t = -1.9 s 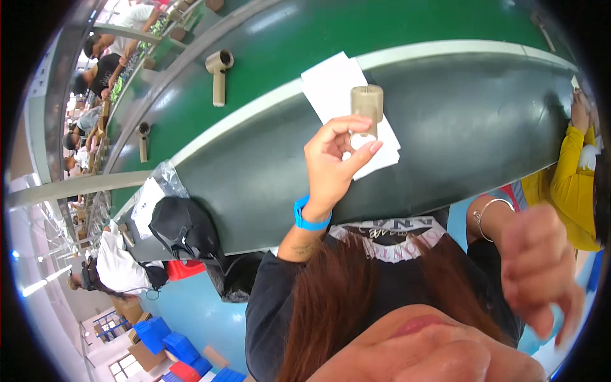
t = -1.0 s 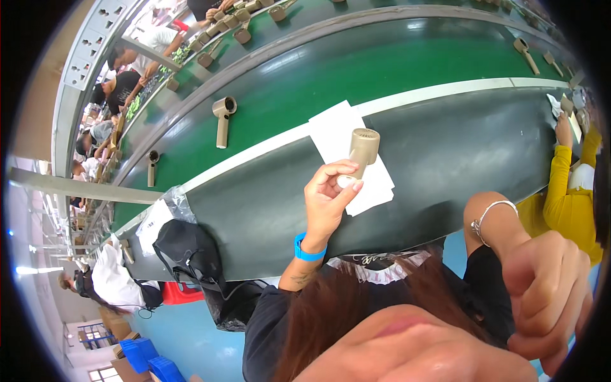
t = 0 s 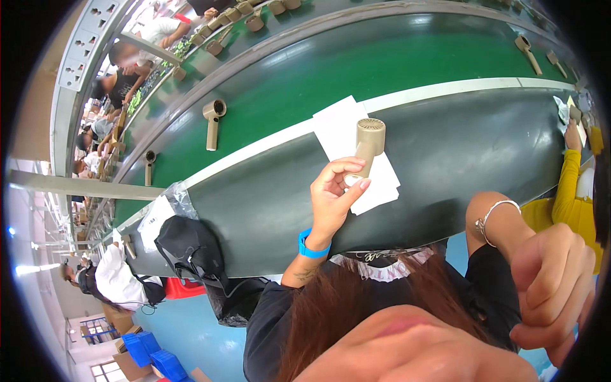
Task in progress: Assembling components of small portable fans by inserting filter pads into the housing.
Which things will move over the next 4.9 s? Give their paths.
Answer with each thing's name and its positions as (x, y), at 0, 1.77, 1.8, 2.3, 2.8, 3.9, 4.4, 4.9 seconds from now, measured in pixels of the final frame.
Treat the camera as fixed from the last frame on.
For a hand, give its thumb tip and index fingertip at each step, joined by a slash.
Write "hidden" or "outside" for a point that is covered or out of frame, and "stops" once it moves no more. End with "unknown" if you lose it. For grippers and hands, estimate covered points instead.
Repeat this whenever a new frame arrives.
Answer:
beige handheld fan housing: (368, 146) (333, 141) (334, 140) (320, 143) (282, 61) (250, 90) stops
left hand: (365, 182)/(357, 166) (353, 167)/(334, 146) (354, 167)/(336, 145) (318, 164)/(305, 144) (308, 73)/(298, 59) (373, 140)/(374, 107) stops
right hand: (552, 352)/(529, 325) (402, 180)/(401, 176) (396, 164)/(397, 161) (394, 128)/(399, 143) (390, 134)/(397, 145) (376, 178)/(372, 171) (374, 182)/(374, 177) (374, 180)/(373, 176)

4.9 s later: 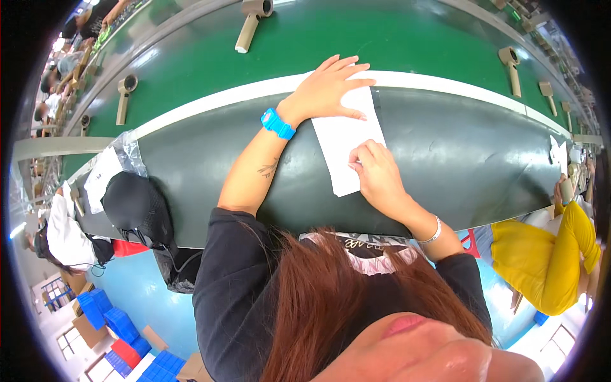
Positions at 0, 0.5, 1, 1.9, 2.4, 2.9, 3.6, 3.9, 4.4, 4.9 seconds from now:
beige handheld fan housing: (512, 69) (512, 69) (512, 69) (512, 69) (512, 69) (512, 69) (512, 69) (512, 69) (473, 46) (408, 91)
white oval filter pad: (354, 165) (390, 144) (350, 44) (399, 163) hidden hidden (473, 201) (435, 40) (433, 32) (431, 20)
left hand: (361, 117)/(375, 82) (388, 98)/(408, 62) (417, 159)/(426, 113) (443, 199)/(450, 154) (419, 221)/(424, 178) (401, 218)/(405, 175) (390, 187)/(386, 159) (235, 113)/(209, 106) (248, 165)/(204, 167) (368, 96)/(361, 50)
right hand: (357, 164)/(357, 161) (399, 148)/(411, 128) (380, 113)/(371, 72) (423, 148)/(416, 118) (431, 176)/(426, 148) (450, 181)/(446, 159) (476, 177)/(472, 155) (441, 59)/(450, 34) (470, 59)/(488, 52) (421, 62)/(465, 24)

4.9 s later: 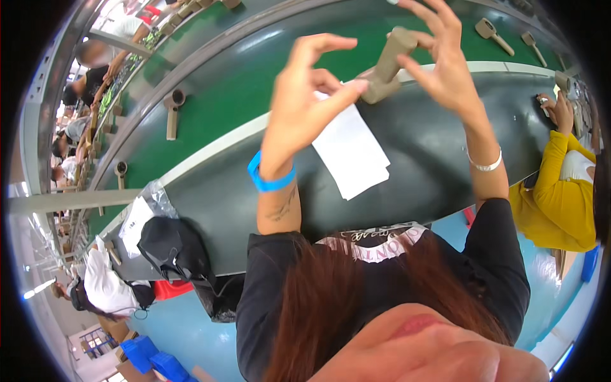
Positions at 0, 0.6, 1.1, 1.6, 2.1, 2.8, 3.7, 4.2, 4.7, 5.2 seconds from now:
beige handheld fan housing: (388, 67) (340, 136) (337, 140) (344, 148) (359, 143) (354, 117) (354, 108) (352, 103) (352, 101) (353, 98)
white oval filter pad: (393, 2) (392, 141) (398, 167) (401, 175) (382, 169) (378, 146) hidden hidden (378, 133) (379, 131)
left hand: (362, 92)/(342, 51) (352, 139)/(344, 112) (349, 141)/(332, 108) (345, 150)/(344, 121) (367, 169)/(370, 145) (376, 163)/(371, 130) (374, 153)/(372, 122) (375, 149)/(373, 120) unknown
right hand: (401, 46)/outside (399, 140)/(400, 136) (409, 165)/(411, 159) (411, 173)/(414, 166) (396, 167)/(412, 145) (391, 146)/(404, 128) unknown

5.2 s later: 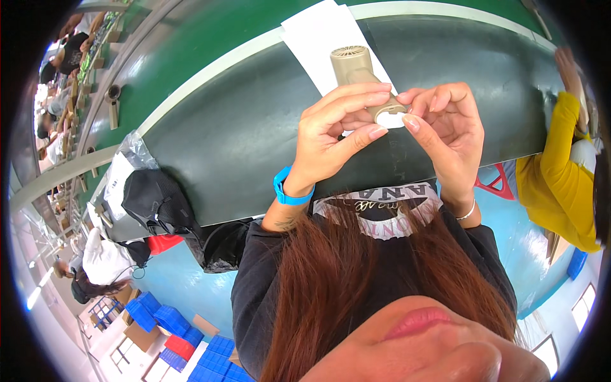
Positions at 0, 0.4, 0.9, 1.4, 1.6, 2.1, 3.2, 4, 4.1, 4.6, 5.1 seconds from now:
beige handheld fan housing: (360, 76) (361, 74) (364, 73) (371, 72) (373, 71) (369, 75) (354, 75) (370, 45) (381, 46) (378, 102) (411, 40)
white oval filter pad: (390, 119) (406, 101) (412, 109) (436, 111) (439, 110) (408, 123) (369, 82) (406, 21) (426, 23) hidden hidden
left hand: (380, 130)/(384, 95) (380, 128)/(383, 95) (382, 123)/(384, 96) (385, 120)/(388, 99) (386, 119)/(388, 101) (380, 111)/(377, 94) (280, 361)/(314, 327) outside (202, 374)/outside (199, 321)/outside (155, 290)/(302, 377)
right hand: (408, 119)/(432, 105) (405, 117)/(429, 103) (404, 116)/(428, 102) (407, 118)/(429, 99) (408, 116)/(427, 95) (393, 104)/(384, 66) (359, 64)/(348, 47) (371, 27)/(378, 20) (385, 25)/(389, 17) (434, 63)/(438, 42) (444, 49)/(441, 39)

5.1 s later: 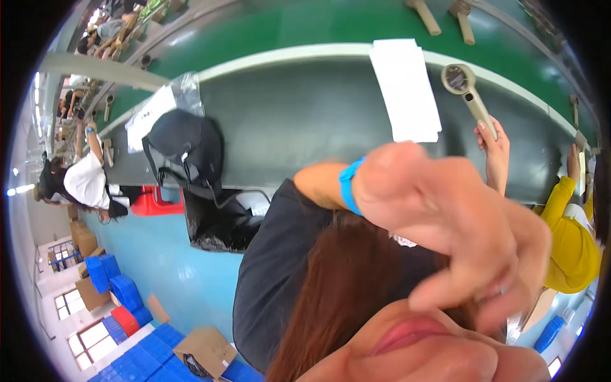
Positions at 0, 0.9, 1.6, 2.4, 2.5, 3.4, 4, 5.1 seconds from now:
beige handheld fan housing: (469, 95) outside stops
beige handheld fan housing: (425, 16) outside outside (415, 76) (415, 80) (422, 93) (426, 94) (412, 98)
left hand: (346, 114)/(395, 302) outside/(359, 7) (412, 15)/(412, 5) (421, 85)/(422, 79) (422, 92)/(425, 89) (420, 107)/(421, 103) (419, 105)/(421, 101) (407, 130)/(423, 107)
right hand: (475, 119)/(475, 111) (405, 34)/(423, 27) (405, 34)/(418, 12) (427, 131)/(427, 122) (429, 137)/(430, 128) (428, 142)/(432, 138) (431, 140)/(432, 137) (445, 129)/(458, 111)

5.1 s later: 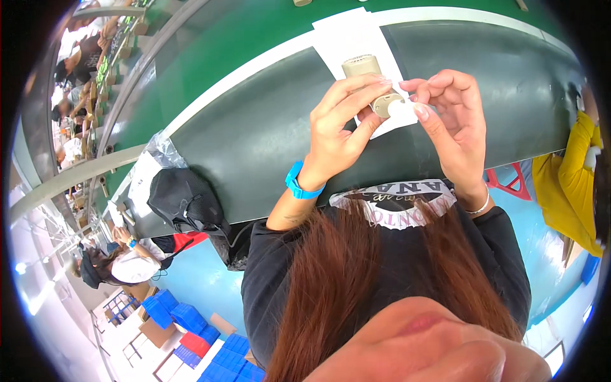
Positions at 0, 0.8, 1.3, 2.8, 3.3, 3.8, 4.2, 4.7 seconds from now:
left hand: (379, 116)/(386, 86) (392, 132)/(395, 92) (391, 129)/(397, 93) (394, 129)/(398, 90) (395, 130)/(399, 92) stops
right hand: (418, 108)/(429, 81) (420, 115)/(431, 93) (421, 114)/(433, 93) (423, 113)/(439, 96) (425, 113)/(441, 95) (424, 114)/(440, 98) stops

